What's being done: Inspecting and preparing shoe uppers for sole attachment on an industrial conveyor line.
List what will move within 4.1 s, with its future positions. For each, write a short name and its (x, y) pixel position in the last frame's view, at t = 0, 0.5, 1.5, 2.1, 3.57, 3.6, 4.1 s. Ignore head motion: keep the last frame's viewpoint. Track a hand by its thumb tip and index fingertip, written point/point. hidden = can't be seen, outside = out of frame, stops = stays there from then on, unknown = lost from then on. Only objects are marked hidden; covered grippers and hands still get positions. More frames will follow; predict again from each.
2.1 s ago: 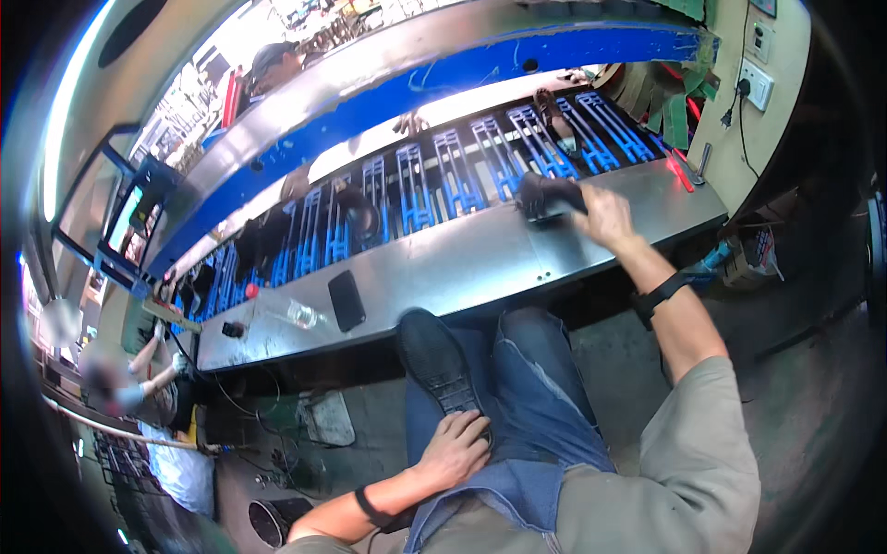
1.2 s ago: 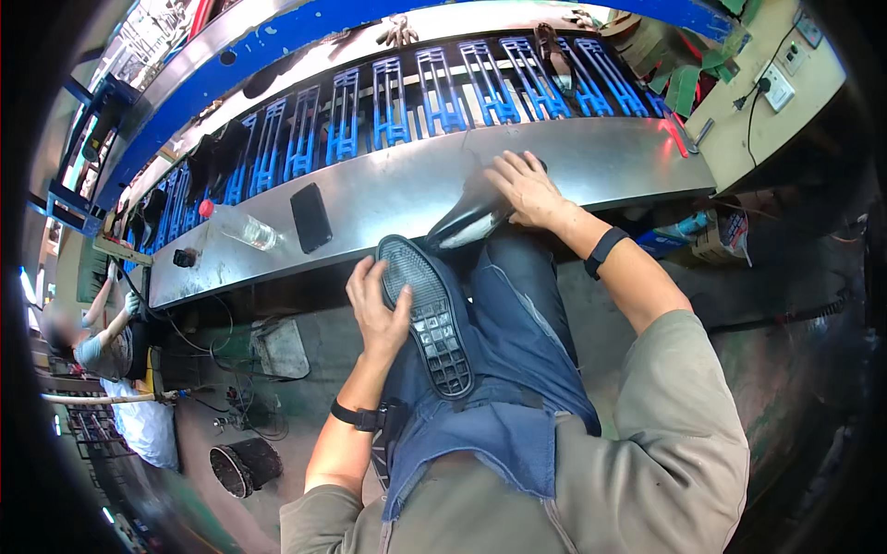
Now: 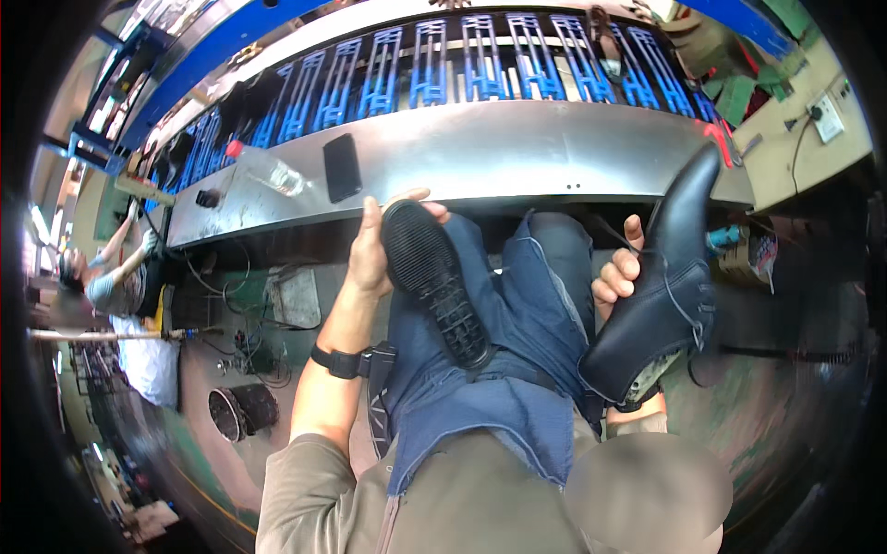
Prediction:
black leather shoe upper: (663, 284) (529, 362) (505, 329) (512, 336) (572, 313) (571, 314) (491, 283)
black rubber sole: (437, 284) (450, 249) (478, 265) (489, 277) (553, 261) (552, 263) (528, 222)
left hand: (360, 197)/(424, 192) (375, 169)/(454, 167) (428, 255)/(514, 248) (440, 271)/(522, 259) (557, 318)/(552, 229) (556, 319)/(552, 230) (493, 252)/(482, 213)
right hand: (665, 257)/(636, 225) (554, 354)/(526, 321) (546, 316)/(512, 302) (551, 321)/(516, 312) (597, 274)/(540, 279) (597, 274)/(540, 279) (523, 299)/(520, 277)

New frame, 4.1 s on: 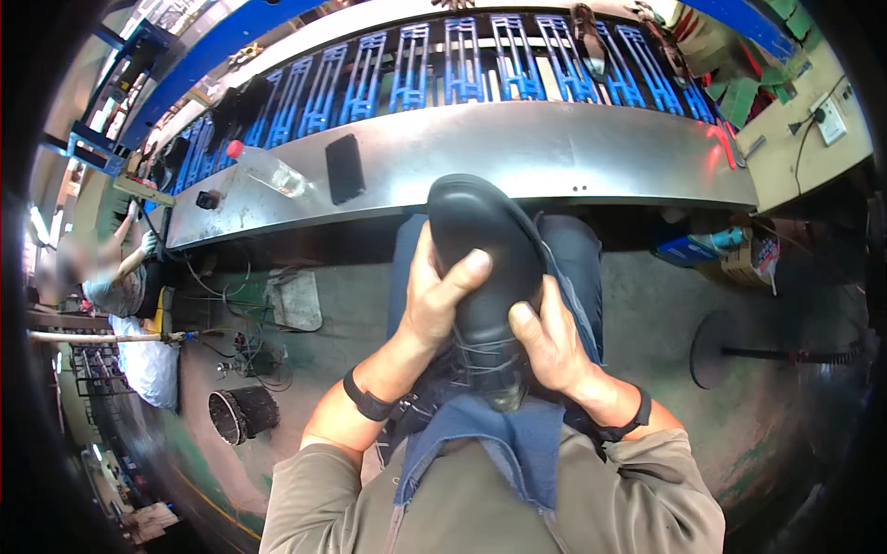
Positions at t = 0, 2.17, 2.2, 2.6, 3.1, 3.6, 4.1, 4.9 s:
black leather shoe upper: (485, 288) (460, 330) (460, 326) (479, 271) (499, 232) (501, 207) (506, 198) (515, 263)
black rubber sole: (524, 224) (490, 291) (493, 292) (509, 362) (504, 297) (506, 257) (511, 228) (519, 306)
left hand: (485, 256)/(476, 215) (427, 253)/(469, 252) (428, 257)/(470, 258) (447, 193)/(488, 207) (473, 259)/(464, 211) (505, 257)/(487, 223) (512, 233)/(495, 208) (522, 279)/(532, 243)
right hand: (518, 306)/(516, 282) (504, 360)/(509, 300) (512, 372)/(515, 313) (497, 335)/(464, 311) (483, 251)/(486, 198) (537, 221)/(527, 204) (519, 236)/(528, 207) (537, 286)/(509, 271)

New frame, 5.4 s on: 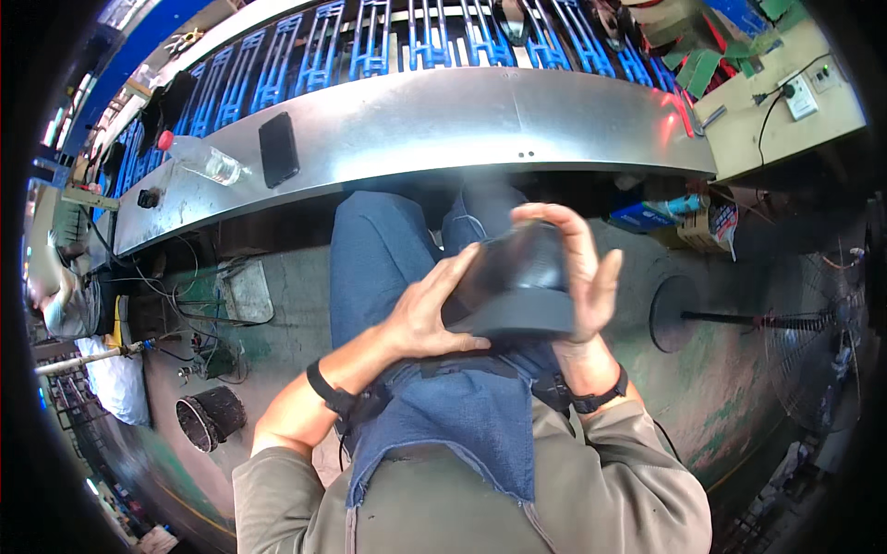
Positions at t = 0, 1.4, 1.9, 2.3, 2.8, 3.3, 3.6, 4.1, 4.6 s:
black leather shoe upper: (516, 263) (396, 253) (465, 247) (455, 254) (445, 276) (531, 285) (547, 273) (443, 52) (310, 42)
black rubber sole: (516, 314) (429, 196) (435, 189) (439, 183) (429, 181) (508, 262) (533, 278) (464, 132) hidden
black leather shoe upper: (510, 18) (510, 18) (510, 18) (510, 18) (510, 18) (510, 18) (510, 18) (510, 18) (471, 1)
left hand: (480, 346)/(473, 244) (379, 256)/(411, 232) (471, 260)/(443, 221) (467, 251)/(443, 227) (456, 254)/(433, 229) (437, 329)/(440, 280) (458, 316)/(511, 265) (419, 117)/(432, 113) (321, 71)/(302, 63)
right hand: (622, 256)/(537, 213) (419, 269)/(447, 209) (462, 215)/(466, 156) (458, 203)/(453, 165) (442, 200)/(441, 162) (574, 286)/(551, 270) (571, 278)/(545, 276) (540, 87)/(519, 100) (467, 36)/(491, 3)

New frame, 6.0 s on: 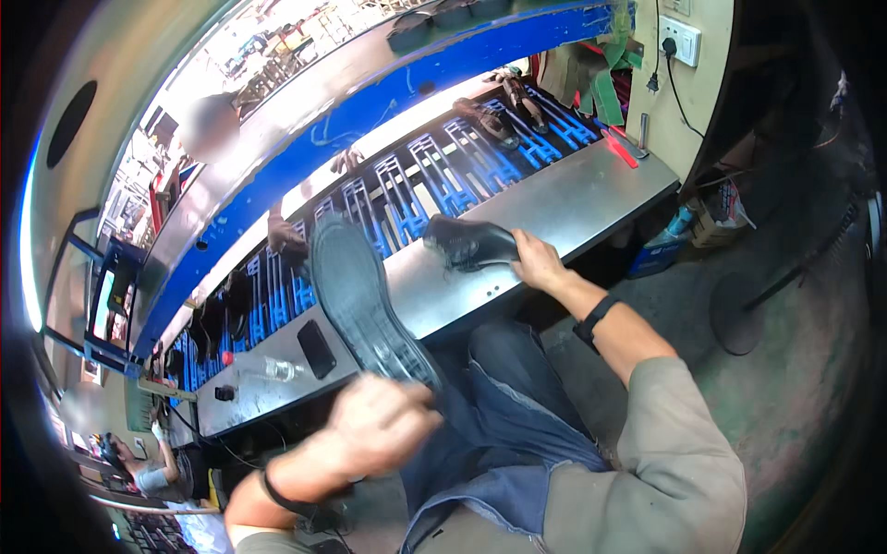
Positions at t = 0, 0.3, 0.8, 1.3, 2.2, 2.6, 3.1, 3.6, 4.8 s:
black leather shoe upper: (471, 244) (443, 324) (475, 426) (392, 456) (380, 454) (381, 452) (382, 453) (399, 442) (384, 443)
black rubber sole: (363, 307) (398, 416) (406, 427) (377, 425) (394, 413) (396, 413) (404, 416) (395, 383) (421, 395)
left hand: (428, 411)/(419, 409) (464, 450)/(457, 447) (348, 385)/(362, 369) (326, 392)/(380, 378) (351, 416)/(408, 401) (350, 417)/(408, 400) (370, 442)/(386, 398) (429, 445)/(406, 396) (381, 420)/(409, 394)
right hand: (512, 261)/(512, 234) (451, 272)/(456, 233) (534, 385)/(502, 400) (467, 422)/(443, 428) (463, 434)/(438, 436) (462, 433)/(439, 435) (467, 439)/(445, 440) (461, 422)/(453, 428) (475, 451)/(443, 427)

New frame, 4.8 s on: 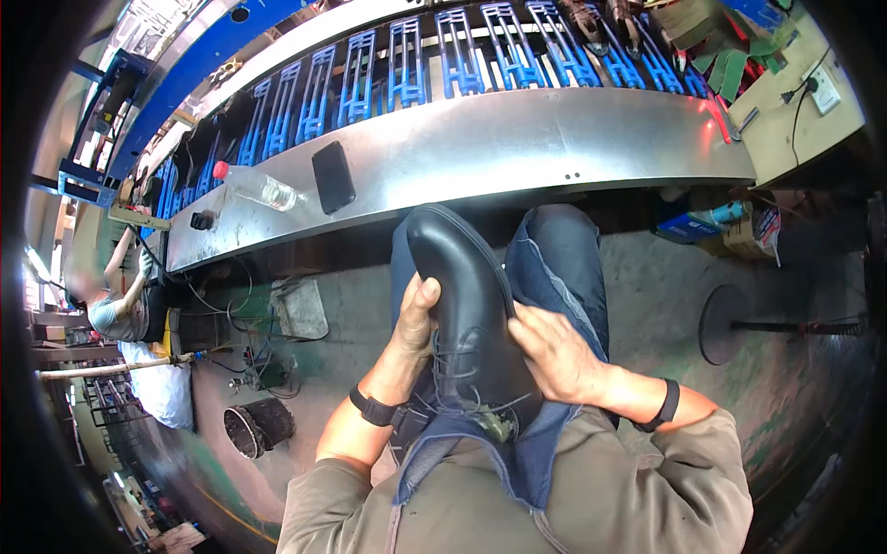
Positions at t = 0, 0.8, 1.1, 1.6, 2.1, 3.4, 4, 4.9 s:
black leather shoe upper: (468, 321) (496, 224) (489, 227) (493, 228) (495, 241) (490, 280) (448, 272) (556, 298)
black rubber sole: (489, 263) (498, 294) (493, 281) (497, 229) (502, 260) (481, 207) (457, 217) (585, 247)
left hand: (435, 283)/(463, 257) (494, 292)/(468, 238) (495, 286)/(472, 237) (498, 231)/(485, 205) (506, 262)/(456, 209) (495, 263)/(458, 210) (407, 244)/(418, 221) (524, 313)/(545, 250)
right hand: (524, 351)/(512, 313) (482, 244)/(490, 199) (511, 224)/(515, 193) (504, 231)/(513, 199) (481, 202)/(475, 219) (492, 243)/(489, 197) (526, 276)/(515, 249) (614, 235)/(587, 245)

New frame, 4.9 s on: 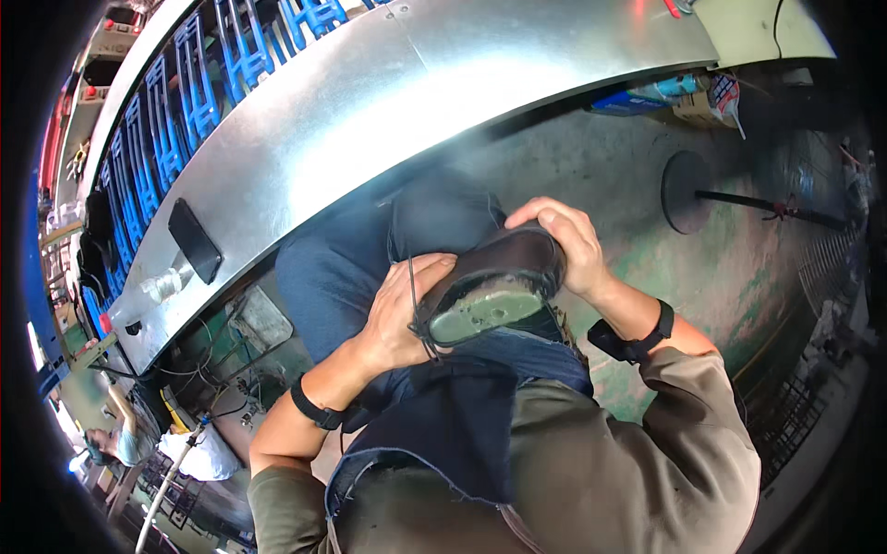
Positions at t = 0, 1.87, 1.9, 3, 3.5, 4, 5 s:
black leather shoe upper: (488, 287) (387, 295) (386, 292) (177, 108) (177, 108) (177, 108) hidden
black rubber sole: (506, 233) (450, 336) (448, 332) hidden hidden hidden hidden
black leather shoe upper: outside outside outside outside outside outside (522, 346)
left hand: (453, 330)/(450, 261) (388, 347)/(365, 292) (387, 346)/(363, 294) (236, 147)/(211, 102) unknown
right hand: (545, 212)/(510, 226) (417, 165)/(396, 142) (412, 167)/(393, 143) outside (542, 50)/(571, 21) (541, 51)/(563, 17) (532, 286)/(493, 266)

